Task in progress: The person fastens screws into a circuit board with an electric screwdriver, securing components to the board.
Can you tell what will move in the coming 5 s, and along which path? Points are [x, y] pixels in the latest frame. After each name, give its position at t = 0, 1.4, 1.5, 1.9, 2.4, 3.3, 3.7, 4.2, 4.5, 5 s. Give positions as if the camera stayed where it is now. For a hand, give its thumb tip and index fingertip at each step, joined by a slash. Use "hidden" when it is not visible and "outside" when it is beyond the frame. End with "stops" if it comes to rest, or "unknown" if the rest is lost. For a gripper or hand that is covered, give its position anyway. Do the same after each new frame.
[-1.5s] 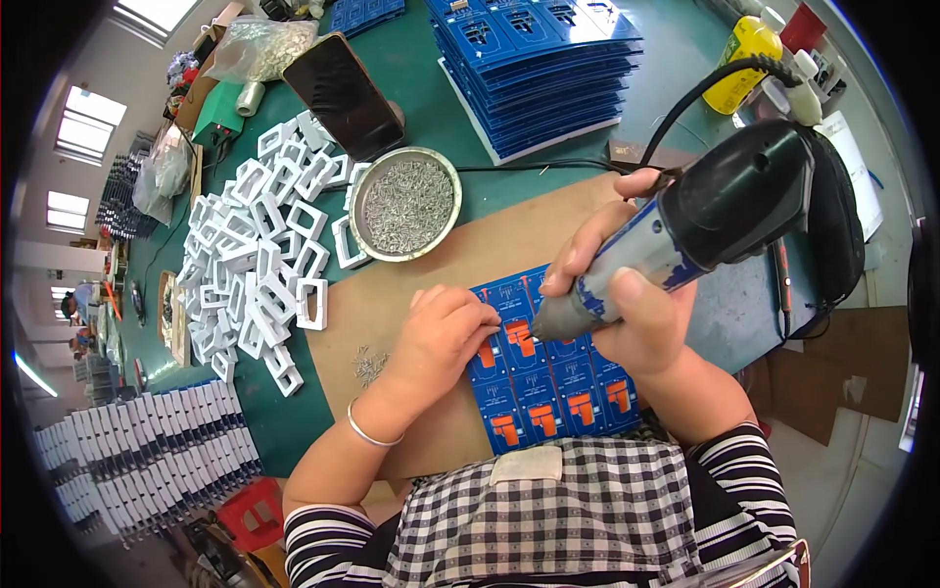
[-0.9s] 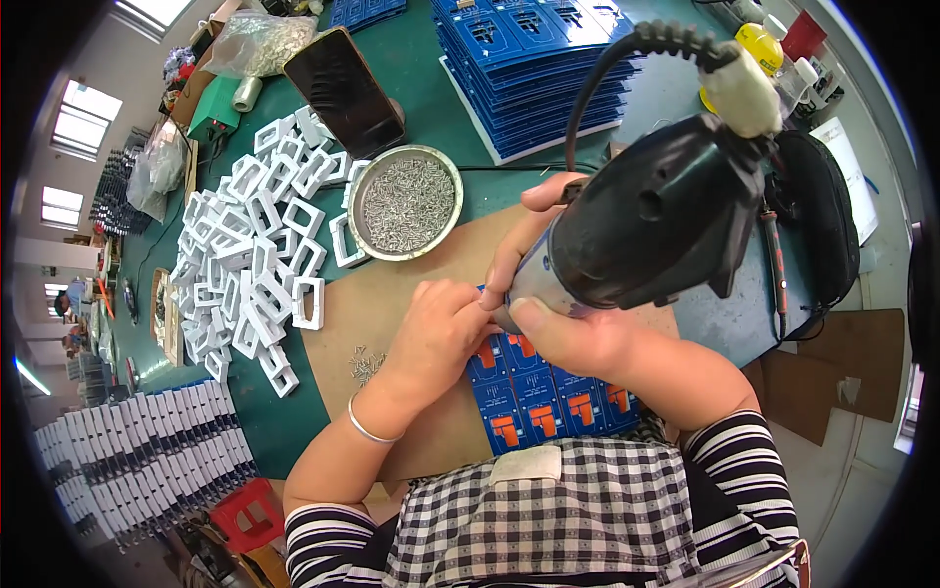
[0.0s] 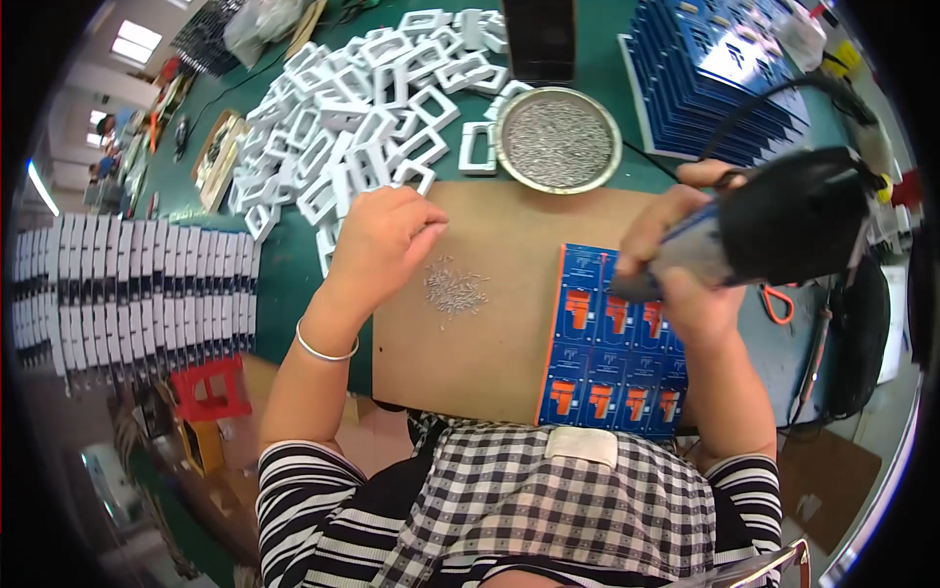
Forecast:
black and silver electric screwdriver: [742, 228] [813, 280] [815, 284] [813, 285] [802, 294] [774, 236] [807, 310] [835, 301] [817, 290] [812, 294]
left hand: [434, 225]/[431, 218] [600, 298]/[613, 289] [608, 297]/[621, 292] [604, 296]/[616, 290] [609, 296]/[620, 277] [465, 281]/[468, 274] [472, 282]/[469, 286] [500, 282]/[507, 276] [613, 300]/[622, 292] [618, 294]/[627, 289]
right hand: [643, 278]/[672, 162] [822, 277]/[810, 224] [823, 282]/[815, 226] [815, 280]/[810, 225] [695, 296]/[760, 209] [778, 240]/[767, 165] [815, 325]/[826, 226] [862, 322]/[865, 259] [812, 302]/[813, 237] [806, 301]/[806, 237]

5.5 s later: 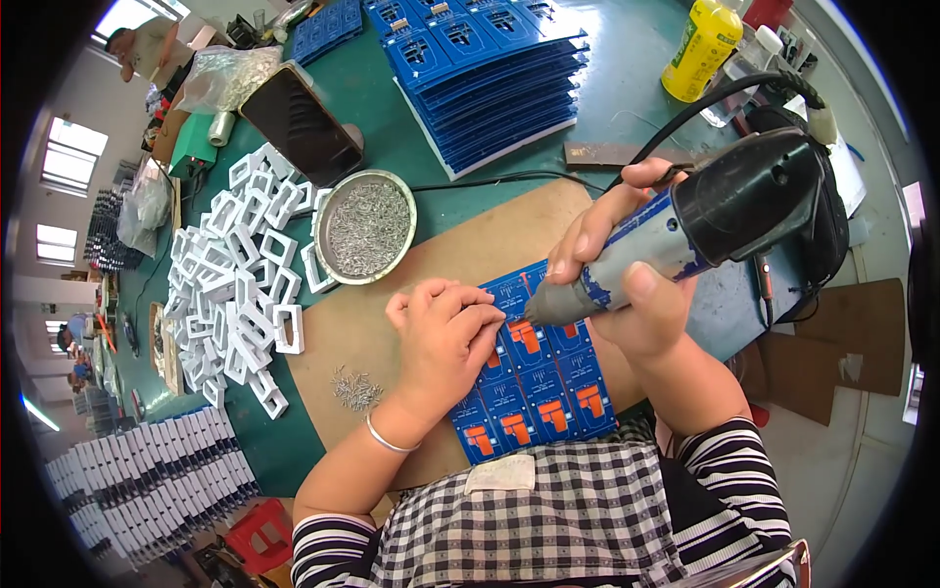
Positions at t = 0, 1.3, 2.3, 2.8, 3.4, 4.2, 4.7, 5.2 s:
black and silver electric screwdriver: [676, 231] [633, 239] [638, 223] [593, 249] [546, 259] [729, 182] [703, 204] [689, 214]
left hand: [493, 324]/[494, 319] [492, 325]/[491, 315] [494, 325]/[496, 315] [491, 331]/[493, 310] [494, 352]/[486, 305] [339, 365]/[337, 362] [389, 342]/[387, 332] [512, 319]/[513, 310]
right hand: [633, 271]/[629, 155] [521, 318]/[533, 193] [564, 282]/[573, 163] [484, 329]/[483, 210] [461, 341]/[437, 241] [776, 161]/[743, 104] [745, 195]/[713, 123] [696, 216]/[673, 159]

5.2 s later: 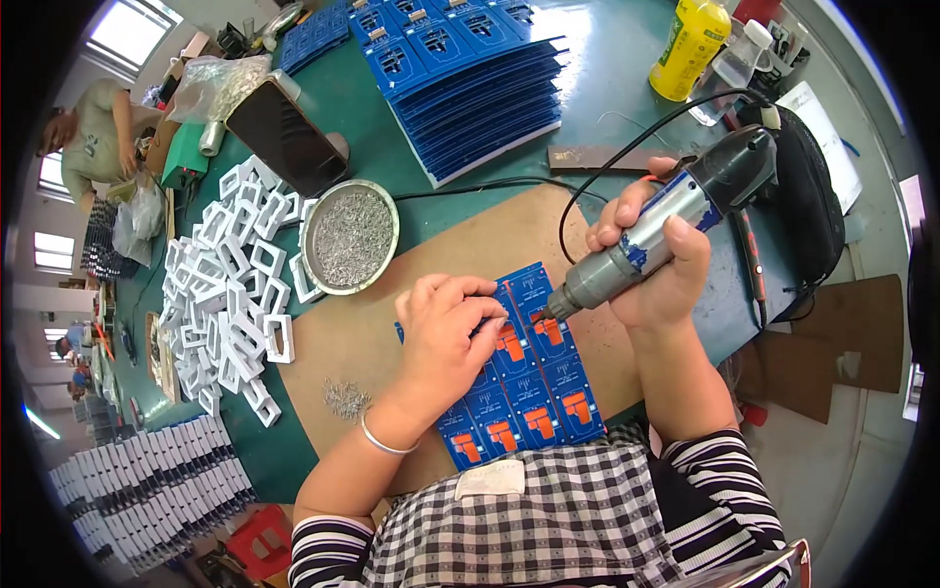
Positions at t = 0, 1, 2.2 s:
black and silver electric screwdriver: [671, 218] [659, 257] [686, 261]
left hand: [495, 327]/[496, 318] [501, 325]/[502, 310] [357, 384]/[355, 384]
right hand: [677, 219]/[654, 160] [564, 315]/[590, 182] [665, 281]/[663, 156]

